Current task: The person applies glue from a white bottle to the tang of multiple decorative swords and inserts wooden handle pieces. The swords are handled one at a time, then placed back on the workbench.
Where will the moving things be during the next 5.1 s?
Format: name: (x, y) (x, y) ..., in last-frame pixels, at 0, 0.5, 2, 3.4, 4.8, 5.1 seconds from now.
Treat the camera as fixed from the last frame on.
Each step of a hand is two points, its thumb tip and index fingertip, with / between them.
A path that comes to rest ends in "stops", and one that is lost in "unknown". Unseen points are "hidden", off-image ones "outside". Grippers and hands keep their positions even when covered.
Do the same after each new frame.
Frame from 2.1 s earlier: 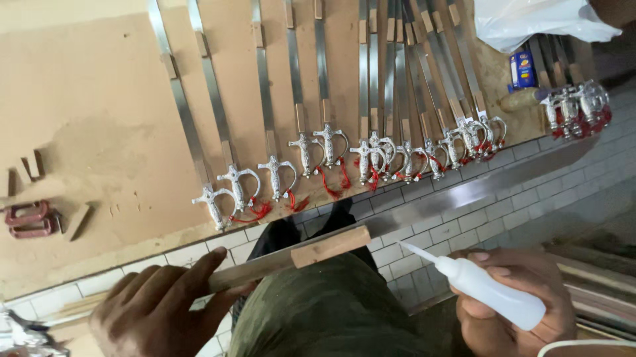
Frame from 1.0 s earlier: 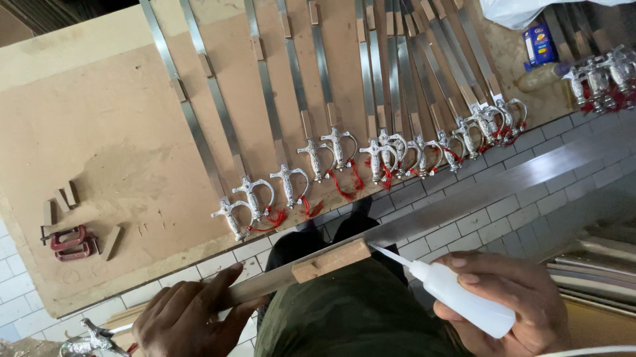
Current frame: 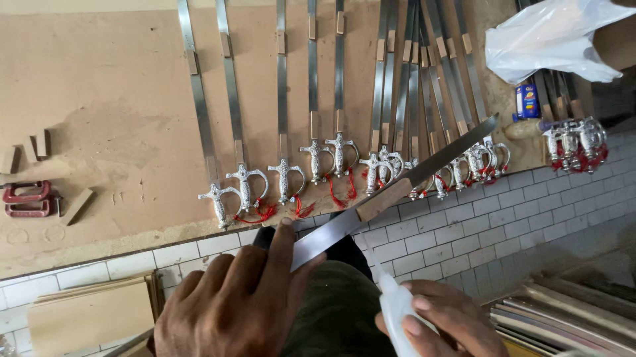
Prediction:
white glue bottle: (399, 317) (394, 313) (488, 257) outside outside outside
silver-hilted decorative sword: (303, 250) (313, 253) (183, 101) hidden hidden (210, 115)
bunch of decorative swords: (422, 94) (422, 94) (422, 94) (430, 88) (293, 110) (293, 110)
left hand: (307, 264)/(281, 222) (310, 269)/(287, 227) (213, 113)/(189, 97) (526, 141)/(517, 120) (413, 191)/(372, 208) (425, 181)/(410, 188)
right hand: (414, 324)/(424, 303) (391, 320)/(391, 297) (496, 264)/(486, 246) outside outside outside

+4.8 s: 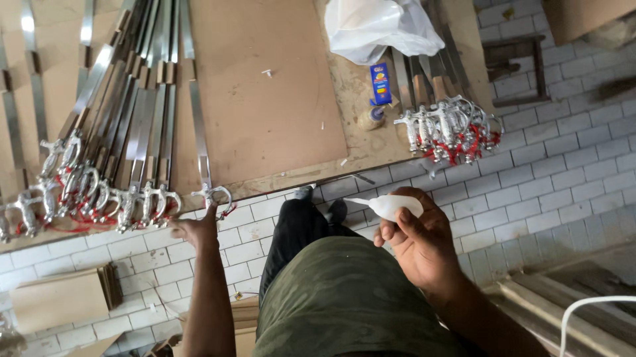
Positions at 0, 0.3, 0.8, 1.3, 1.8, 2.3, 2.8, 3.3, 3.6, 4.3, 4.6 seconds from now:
white glue bottle: (395, 207) (371, 202) (286, 195) (151, 229) (159, 241) (215, 228) (142, 234) (163, 231) (198, 216) (186, 138) (138, 164)
silver-hilted decorative sword: (196, 109) (195, 107) (140, 80) (130, 167) (105, 171) (113, 169) (138, 126) (149, 135) (150, 142) (194, 161) (168, 160)
left hand: (218, 198)/(161, 219) (213, 189)/(215, 196) (131, 191)/(131, 185) (24, 273)/(8, 252) (25, 288)/(12, 249) (27, 283)/(22, 250) (46, 259)/(57, 286) (57, 261)/(74, 286) (60, 263)/(66, 287) (74, 213)/(34, 178) (132, 177)/(120, 134)
right hand: (407, 213)/(396, 195) (382, 208)/(371, 190) (289, 206)/(293, 180) (138, 255)/(165, 206) (159, 247)/(159, 214) (224, 232)/(202, 210) (132, 252)/(153, 209) (161, 235)/(164, 210) (191, 221)/(202, 204) (182, 140)/(192, 122) (140, 168)/(149, 151)

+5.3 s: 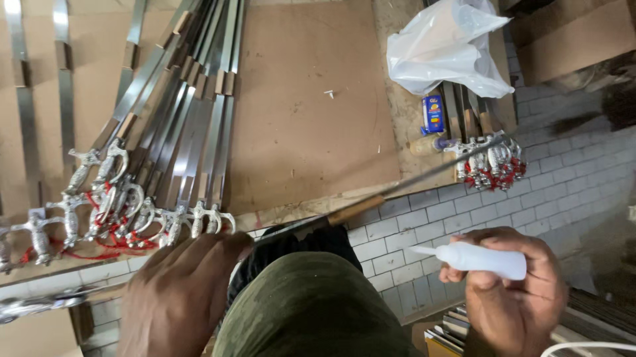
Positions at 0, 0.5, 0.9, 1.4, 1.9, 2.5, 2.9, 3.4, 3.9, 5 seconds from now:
white glue bottle: (482, 261) (468, 265) (475, 275) (464, 281) (484, 297) (463, 294) (481, 292) (465, 283) (447, 266) (435, 241)
silver-hilted decorative sword: (243, 248) (253, 269) (259, 275) (262, 277) (253, 269) (259, 280) (261, 276) (264, 259) (297, 123) (327, 100)
left hand: (226, 260)/(237, 243) (238, 293)/(247, 260) (248, 298)/(253, 270) (252, 300)/(259, 268) (272, 296)/(267, 257) (282, 305)/(272, 261) (285, 303)/(273, 263) (284, 286)/(271, 253) (305, 121)/(302, 95) (233, 181)/(218, 164)
right hand: (484, 274)/(488, 256) (457, 273)/(473, 252) (460, 279)/(482, 254) (450, 289)/(472, 266) (472, 301)/(495, 277) (445, 289)/(475, 279) (462, 290)/(495, 283) (449, 285)/(475, 277) (442, 268)/(455, 264) (436, 248)/(444, 233)

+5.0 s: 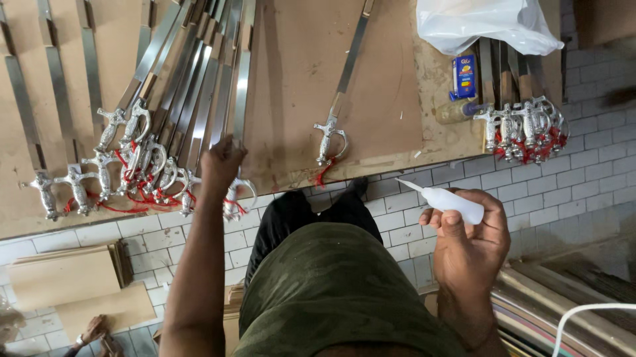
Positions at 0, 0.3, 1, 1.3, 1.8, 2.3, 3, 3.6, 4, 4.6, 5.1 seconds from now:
white glue bottle: (452, 205) (444, 214) (416, 223) (433, 264) (445, 292) (500, 254) (412, 298) (468, 271) (443, 287) (495, 265) (473, 291)
silver-hilted decorative sword: (241, 94) (244, 96) (249, 124) (254, 229) (314, 243) (307, 243) (255, 138) (350, 175) (353, 240) (380, 222) (380, 226)
left hand: (249, 141)/(235, 124) (252, 151)/(240, 133) (268, 239)/(274, 218) (277, 317)/(296, 251) (286, 353)/(332, 271) (292, 338)/(325, 265) (323, 297)/(341, 222) (261, 298)/(310, 236) (288, 312)/(341, 253) (297, 333)/(318, 298) (290, 339)/(318, 302)
right hand: (452, 212)/(463, 198) (445, 222)/(453, 205) (421, 240)/(426, 209) (429, 285)/(446, 240) (432, 300)/(446, 258) (478, 244)/(544, 221) (398, 303)/(423, 302) (463, 303)/(487, 239) (428, 296)/(469, 238) (480, 268)/(550, 228) (456, 285)/(512, 250)

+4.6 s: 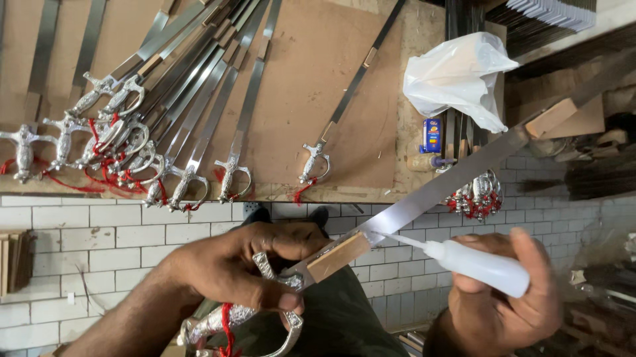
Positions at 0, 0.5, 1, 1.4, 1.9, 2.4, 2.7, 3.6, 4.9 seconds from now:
white glue bottle: (477, 266) (460, 284) (463, 221) (376, 189) (398, 210) (475, 278) (466, 280) (489, 285) (471, 254)
silver-hilted decorative sword: (447, 181) (442, 184) (423, 178) (326, 192) (273, 161) (256, 206) (260, 225) (257, 216) (275, 209)
left hand: (300, 313)/(319, 286) (293, 317)/(322, 287) (268, 300)/(283, 277) (240, 240)/(249, 225) (303, 168)/(286, 177) (299, 209)/(287, 196) (286, 225)/(286, 204) (288, 221)/(264, 193) (302, 214)/(264, 197)
right hand: (466, 267)/(519, 239) (445, 280)/(493, 251) (490, 248)/(478, 212) (400, 191)/(387, 179) (425, 219)/(397, 205) (471, 290)/(490, 269) (448, 283)/(477, 267) (482, 288)/(512, 279) (456, 248)/(483, 249)

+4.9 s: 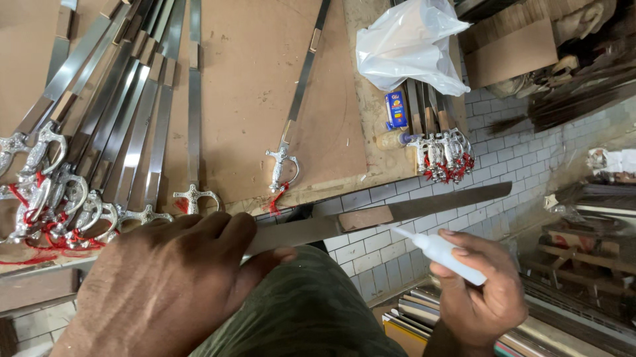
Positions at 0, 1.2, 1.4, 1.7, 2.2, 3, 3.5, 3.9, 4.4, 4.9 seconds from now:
white glue bottle: (450, 258) (452, 243) (447, 241) (446, 228) (414, 224) (523, 278) (544, 296) (578, 293) (600, 286) (548, 287)
silver-hilted decorative sword: (243, 242) (264, 96) (275, 86) stops
silver-hilted decorative sword: (194, 111) (194, 111) (194, 111) (194, 111) (187, 107) (426, 200) (524, 238) (543, 239) (569, 195) (534, 179)
left hand: (267, 262)/(223, 249) (272, 97)/(264, 70) (257, 90)/(249, 64) (205, 191)/(163, 184) (195, 192)/(190, 187) (347, 313)/(322, 291) (431, 316)/(406, 302) (437, 310)/(420, 294) (441, 319)/(421, 262) (432, 328)/(423, 280)
right hand: (435, 253)/(461, 253) (450, 244)/(462, 238) (447, 244)/(455, 243) (448, 232)/(455, 227) (420, 232)/(424, 220) (534, 301)/(538, 268) (527, 297)/(557, 289) (557, 287)/(591, 285) (599, 299)/(615, 277) (532, 296)/(553, 277)

